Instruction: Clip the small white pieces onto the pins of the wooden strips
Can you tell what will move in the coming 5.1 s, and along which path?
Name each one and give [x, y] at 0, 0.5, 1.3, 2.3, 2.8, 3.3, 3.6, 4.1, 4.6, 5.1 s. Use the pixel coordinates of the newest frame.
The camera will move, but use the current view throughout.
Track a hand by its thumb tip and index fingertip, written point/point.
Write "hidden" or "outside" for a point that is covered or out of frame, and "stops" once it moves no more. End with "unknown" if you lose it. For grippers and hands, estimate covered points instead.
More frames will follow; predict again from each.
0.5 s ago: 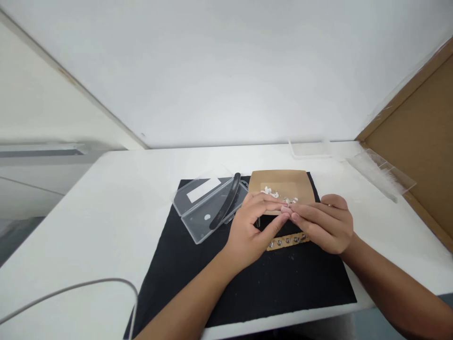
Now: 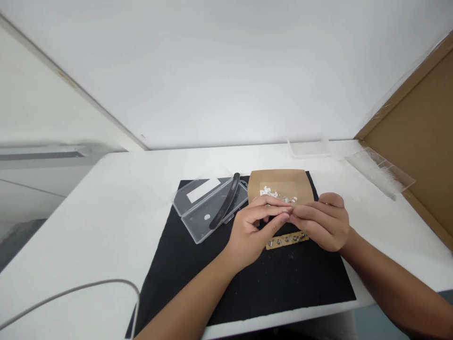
clear artificial nail tip: [288, 211] [285, 209] [284, 218] [287, 211] [283, 219] [283, 221] [280, 226] [277, 233] [270, 243] [270, 243]
left hand: [286, 215]/[294, 212] [288, 214]/[289, 216] [286, 220]/[286, 225] [284, 216]/[284, 212] [282, 214]/[281, 214] [284, 221]/[282, 221] [288, 226]/[285, 224] [262, 205]/[262, 204] [246, 195]/[250, 198] [249, 197]/[253, 201]
right hand: [291, 215]/[300, 227] [285, 209]/[288, 201] [282, 219]/[285, 215] [292, 210]/[296, 215] [284, 220]/[294, 226] [278, 225]/[286, 215] [279, 230]/[286, 223] [272, 245]/[284, 232] [263, 249]/[283, 245] [264, 246]/[282, 242]

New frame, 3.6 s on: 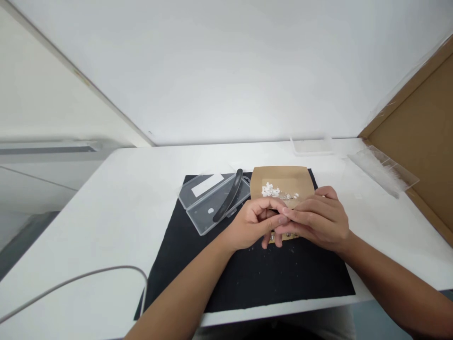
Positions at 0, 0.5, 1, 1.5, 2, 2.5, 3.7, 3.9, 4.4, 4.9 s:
clear artificial nail tip: [281, 220] [278, 226] [272, 237] [272, 236] [273, 236] [272, 237] [271, 238] hidden hidden hidden
left hand: [288, 219]/[286, 218] [263, 198]/[263, 198] [248, 189]/[252, 191] [251, 191]/[255, 195] [252, 192]/[255, 197] [251, 191]/[255, 195] [257, 202]/[260, 204] [257, 207]/[254, 213] [257, 223]/[256, 223] [256, 221]/[253, 226]
right hand: [280, 223]/[287, 216] [273, 238]/[284, 226] [264, 241]/[283, 238] [265, 239]/[282, 236] [263, 239]/[282, 237] [261, 250]/[283, 236] [270, 236]/[275, 244] [271, 237]/[276, 243] [271, 237]/[275, 243] [269, 246]/[276, 242]

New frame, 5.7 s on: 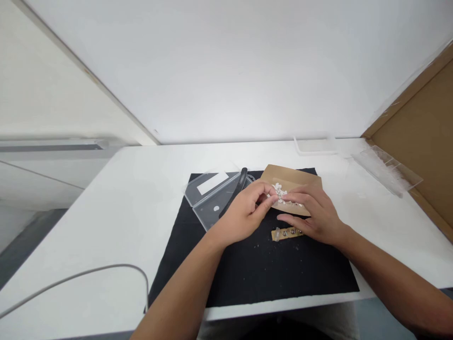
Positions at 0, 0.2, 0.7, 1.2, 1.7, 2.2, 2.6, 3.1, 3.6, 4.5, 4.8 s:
black curved nail file: [236, 195] [236, 195] [236, 195] [239, 185] [254, 183] [285, 193] [289, 193] [290, 192] [289, 190] stops
clear artificial nail tip: [276, 196] [282, 194] [287, 198] [305, 185] [301, 188] [303, 191] [299, 189] [301, 187] [298, 185] [290, 188] [292, 180]
left hand: [277, 195]/[276, 203] [284, 191]/[282, 199] [285, 194]/[282, 201] [241, 188]/[235, 194] [259, 184]/[258, 186] [285, 198]/[286, 194] [287, 199]/[288, 198] [286, 200]/[288, 192] [285, 198]/[286, 196] stops
right hand: [281, 215]/[283, 199] [283, 209]/[285, 199] [292, 201]/[293, 203] [307, 179]/[309, 187] [304, 185]/[306, 189] [307, 187]/[307, 189] [300, 187]/[302, 191] [305, 186]/[307, 193] [300, 184]/[305, 193] [293, 182]/[298, 193] [293, 180]/[299, 190]

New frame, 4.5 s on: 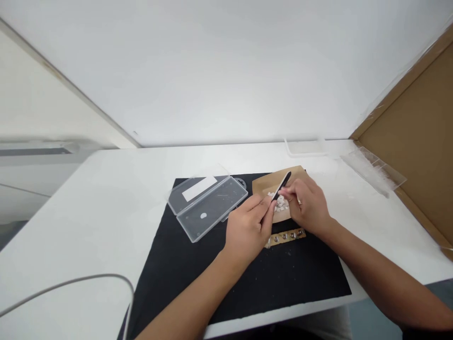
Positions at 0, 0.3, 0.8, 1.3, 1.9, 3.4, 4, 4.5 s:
clear artificial nail tip: [280, 192] [282, 184] [285, 180] [283, 183] [280, 181] [299, 182] [285, 184] [285, 179]
left hand: [274, 202]/[275, 206] [273, 202]/[276, 204] [274, 202]/[277, 204] [274, 203]/[278, 205] [273, 203]/[278, 206] [272, 201]/[275, 186] [276, 203]/[285, 213] [277, 203]/[283, 217]
right hand: [283, 186]/[288, 197] [283, 184]/[289, 194] [285, 181]/[291, 191] [285, 180]/[291, 191] [284, 182]/[290, 192] [300, 180]/[303, 191] [286, 186]/[290, 193] [286, 180]/[290, 188]

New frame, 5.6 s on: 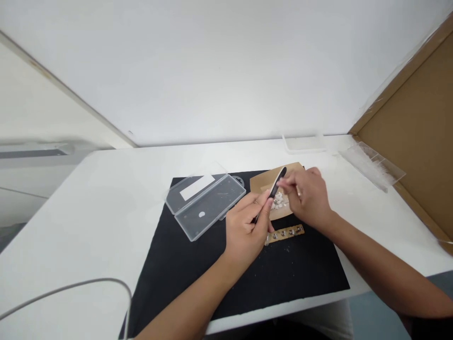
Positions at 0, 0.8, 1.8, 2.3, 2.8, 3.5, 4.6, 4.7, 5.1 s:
black curved nail file: [271, 195] [269, 193] [218, 193] stops
clear artificial nail tip: [279, 183] [276, 190] [275, 203] [280, 210] [280, 210] [281, 212] [276, 235] stops
left hand: [274, 200]/[285, 202] [272, 199]/[281, 196] [276, 201]/[276, 205] [282, 210]/[279, 207] [281, 209]/[269, 194] [281, 212]/[269, 198] [265, 208]/[262, 205] stops
right hand: [282, 178]/[289, 188] [279, 183]/[286, 192] [282, 203]/[291, 213] [283, 212]/[294, 224] [280, 220]/[293, 223] [276, 221]/[280, 209] [274, 256]/[281, 230] [274, 255]/[280, 230] [273, 250]/[278, 230]

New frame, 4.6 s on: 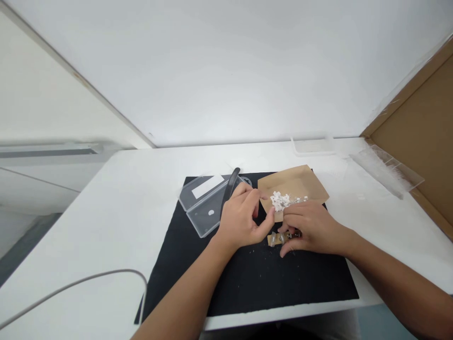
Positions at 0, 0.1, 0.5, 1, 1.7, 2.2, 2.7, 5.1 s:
left hand: [271, 210]/[268, 206] [271, 210]/[268, 206] [272, 209]/[269, 204] [272, 209]/[270, 205] [268, 203]/[264, 206] [264, 199]/[266, 206] [249, 192]/[249, 174] [255, 196]/[253, 182]
right hand: [279, 258]/[286, 233] [279, 257]/[286, 233] [278, 253]/[283, 232] [278, 246]/[283, 233] [276, 239]/[284, 237] [306, 189]/[313, 195] [370, 153]/[364, 149] [387, 172]/[393, 174]

